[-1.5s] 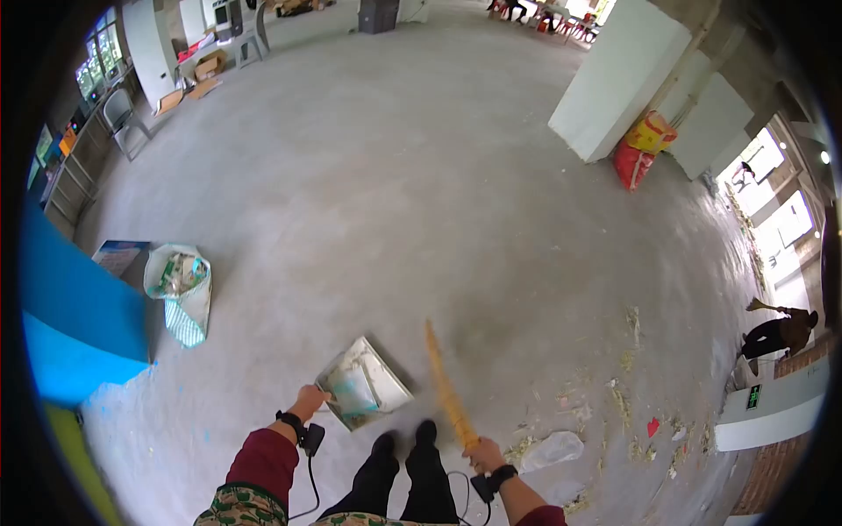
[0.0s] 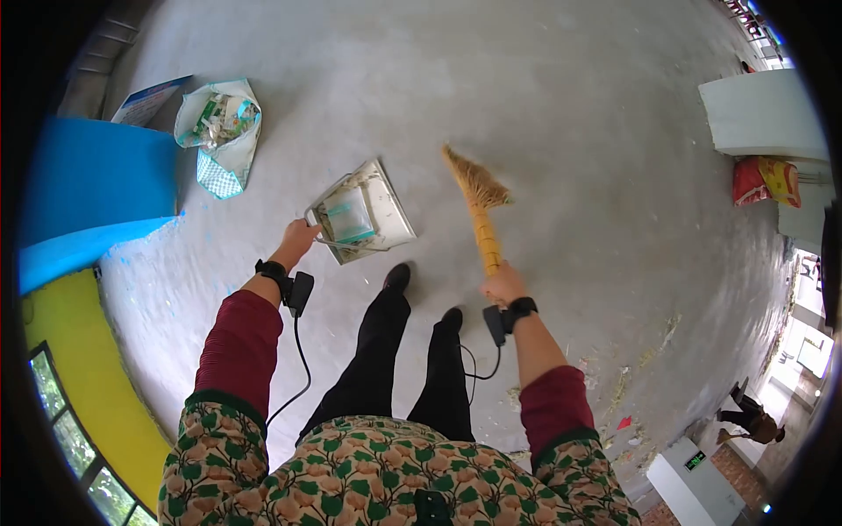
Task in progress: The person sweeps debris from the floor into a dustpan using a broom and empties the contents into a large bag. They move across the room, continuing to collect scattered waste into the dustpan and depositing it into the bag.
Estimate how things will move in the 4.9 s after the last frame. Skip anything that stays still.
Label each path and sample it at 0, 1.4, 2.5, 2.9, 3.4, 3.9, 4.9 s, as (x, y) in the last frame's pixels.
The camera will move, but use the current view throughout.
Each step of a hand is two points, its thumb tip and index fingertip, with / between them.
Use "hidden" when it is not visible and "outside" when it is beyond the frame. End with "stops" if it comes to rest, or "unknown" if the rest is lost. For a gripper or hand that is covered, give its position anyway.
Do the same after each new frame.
metal dustpan with long wire handle: (362, 214) (500, 221) (581, 202) (598, 195) (610, 189) (634, 172) (641, 155)
straw broom with yellow handle: (482, 217) (571, 268) (640, 287) (633, 272) (643, 252) (698, 237) (674, 192)
left hand: (318, 225)/(308, 235) (473, 224)/(463, 217) (558, 184)/(546, 183) (570, 178)/(559, 179) (595, 177)/(582, 177) (615, 140)/(602, 142) (620, 142)/(612, 142)
right hand: (486, 286)/(495, 276) (573, 348)/(570, 332) (618, 353)/(625, 339) (611, 321)/(615, 315) (633, 304)/(633, 293) (689, 284)/(688, 277) (662, 218)/(663, 218)

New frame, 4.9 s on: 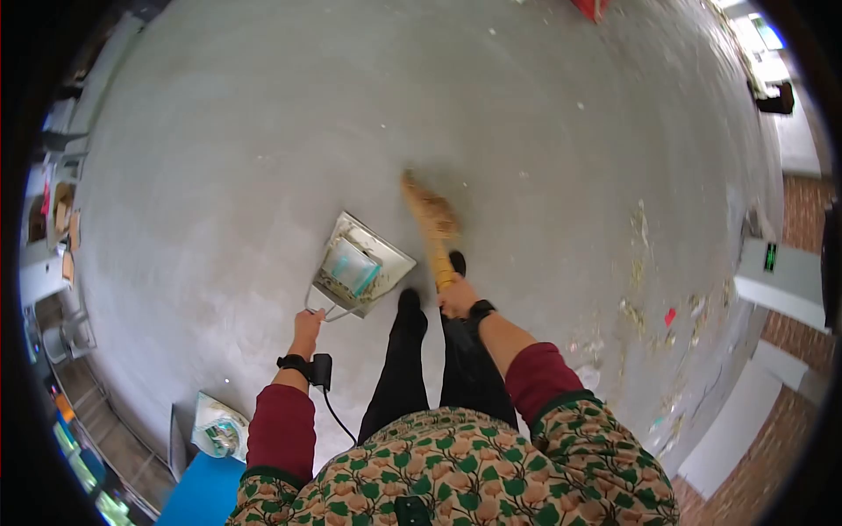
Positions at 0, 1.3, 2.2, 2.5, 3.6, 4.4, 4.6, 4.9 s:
metal dustpan with long wire handle: (360, 266) (380, 286) (373, 339) (413, 370) (401, 353) (419, 404) (447, 431) (459, 429)
straw broom with yellow handle: (434, 234) (499, 283) (485, 431) (488, 399) (475, 395) (449, 470) (449, 493) (448, 482)
left hand: (325, 313)/(322, 321) (320, 326)/(315, 333) (348, 349)/(340, 343) (384, 374)/(372, 370) (363, 368)/(350, 365) (399, 404)/(388, 397) (430, 433)/(421, 424) (446, 425)/(437, 416)
right hand: (438, 299)/(441, 290) (484, 356)/(491, 341) (464, 478)/(470, 465) (456, 439)/(464, 431) (460, 454)/(472, 429) (405, 513)/(404, 513) (409, 522)/(408, 523) (409, 510)/(408, 510)

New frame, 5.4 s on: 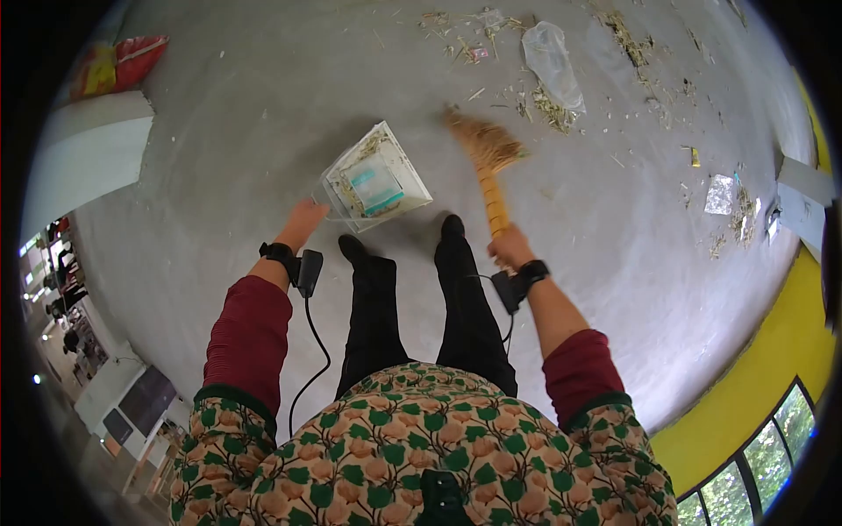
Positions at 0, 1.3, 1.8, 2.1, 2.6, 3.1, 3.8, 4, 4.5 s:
metal dustpan with long wire handle: (375, 178) (500, 164) (516, 173) (507, 172) (498, 171) (492, 169) (489, 173) (493, 175) (484, 180)
straw broom with yellow handle: (488, 174) (637, 209) (648, 180) (619, 191) (648, 124) (619, 168) (625, 161) (584, 182) (602, 190)
clear plastic bag: (553, 63) (553, 63) (552, 56) (539, 77) (528, 80) (494, 120) (495, 136) (474, 142) (454, 169)
left hand: (326, 208)/(320, 211) (444, 174)/(431, 187) (455, 199)/(446, 213) (454, 200)/(444, 210) (462, 197)/(453, 207) (457, 196)/(447, 203) (452, 198)/(441, 206) (457, 195)/(446, 204) (443, 209)/(434, 216)
right hand: (491, 255)/(496, 242) (621, 267)/(627, 258) (647, 262)/(657, 233) (642, 270)/(646, 240) (656, 195)/(664, 170) (653, 281)/(662, 240) (652, 263)/(657, 227) (622, 269)/(623, 239) (633, 283)/(638, 247)

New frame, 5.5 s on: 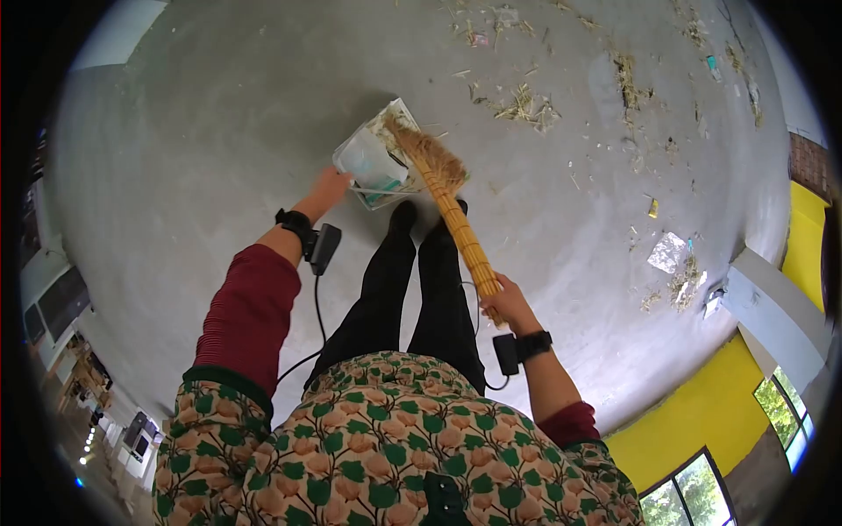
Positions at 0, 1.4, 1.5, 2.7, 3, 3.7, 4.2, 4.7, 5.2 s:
metal dustpan with long wire handle: (388, 155) (341, 175) (340, 178) (372, 234) (374, 235) (341, 205) (327, 196) (301, 195) (318, 268)
straw broom with yellow handle: (445, 201) (464, 185) (461, 185) (492, 361) (447, 331) (453, 257) (393, 249) (456, 143) (477, 130)
clear plastic bag: (372, 156) (335, 178) (334, 180) (366, 231) (368, 231) (333, 206) (303, 215) (300, 201) (316, 272)
left hand: (349, 174)/(342, 182) (300, 218)/(295, 225) (298, 221)/(293, 227) (296, 259)/(288, 260) (293, 254)/(285, 252) (301, 248)/(292, 252) (293, 253)/(292, 257) (282, 271)/(287, 281) (321, 308)/(319, 306)
right hand: (483, 305)/(488, 283) (476, 266)/(481, 246) (468, 259)/(474, 239) (469, 380)/(466, 383) (438, 394)/(442, 371) (465, 348)/(471, 325) (488, 331)/(475, 296) (561, 188)/(548, 166) (555, 141)/(551, 133)

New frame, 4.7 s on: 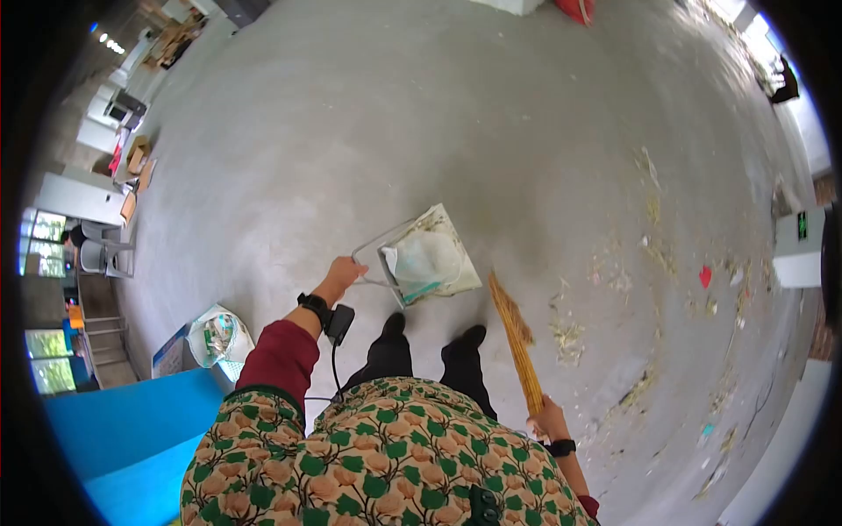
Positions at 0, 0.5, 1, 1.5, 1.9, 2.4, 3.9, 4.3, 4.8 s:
metal dustpan with long wire handle: (429, 256) (369, 285) (294, 339) (329, 388) (348, 371) (349, 425) outside outside outside
straw broom with yellow handle: (517, 342) (529, 343) (481, 321) (477, 414) (488, 474) (401, 522) outside outside outside
clear plastic bag: (424, 258) (365, 284) (293, 339) (328, 389) (346, 369) (338, 423) outside outside outside
left hand: (366, 269)/(357, 274) (337, 301)/(337, 297) (281, 359)/(281, 362) (258, 397)/(257, 403) (293, 372)/(290, 375) (295, 406)/(290, 406) outside outside outside
right hand: (530, 422)/(538, 405) (555, 396)/(558, 389) (535, 397)/(537, 389) (479, 463)/(486, 459) (448, 501)/(449, 502) (368, 525)/(368, 525) outside outside outside

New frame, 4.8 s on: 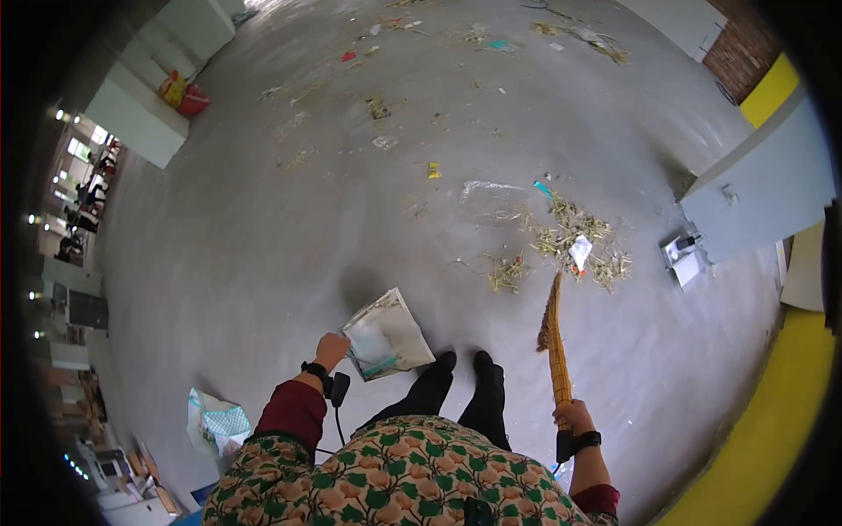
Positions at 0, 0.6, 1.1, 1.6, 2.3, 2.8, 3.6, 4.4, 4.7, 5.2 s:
metal dustpan with long wire handle: (387, 337) (406, 330) (397, 329) (384, 329) (367, 340) (350, 357) (325, 377) (284, 450) (259, 459) (210, 460)
straw broom with yellow handle: (555, 346) (581, 276) (520, 292) (467, 347) (446, 361) (404, 387) (386, 364) (368, 334) (320, 310) (261, 322)
clear plastic bag: (378, 341) (400, 331) (394, 328) (380, 330) (361, 347) (343, 366) (320, 386) (283, 451) (259, 461) (210, 462)
left hand: (348, 344)/(338, 346) (341, 363)/(337, 372) (355, 365)/(352, 375) (355, 361)/(352, 369) (352, 362)/(350, 369) (336, 384)/(337, 390) (320, 404)/(325, 409) (283, 480)/(286, 480) (257, 496)/(261, 502) (206, 480)/(210, 488)
right hand: (557, 414)/(562, 409) (575, 329)/(581, 329) (544, 362)/(553, 340) (521, 390)/(520, 363) (506, 412)/(504, 382) (461, 425)/(460, 406) (448, 406)/(439, 383) (421, 324)/(426, 326) (357, 304)/(359, 303) (285, 311)/(292, 306)

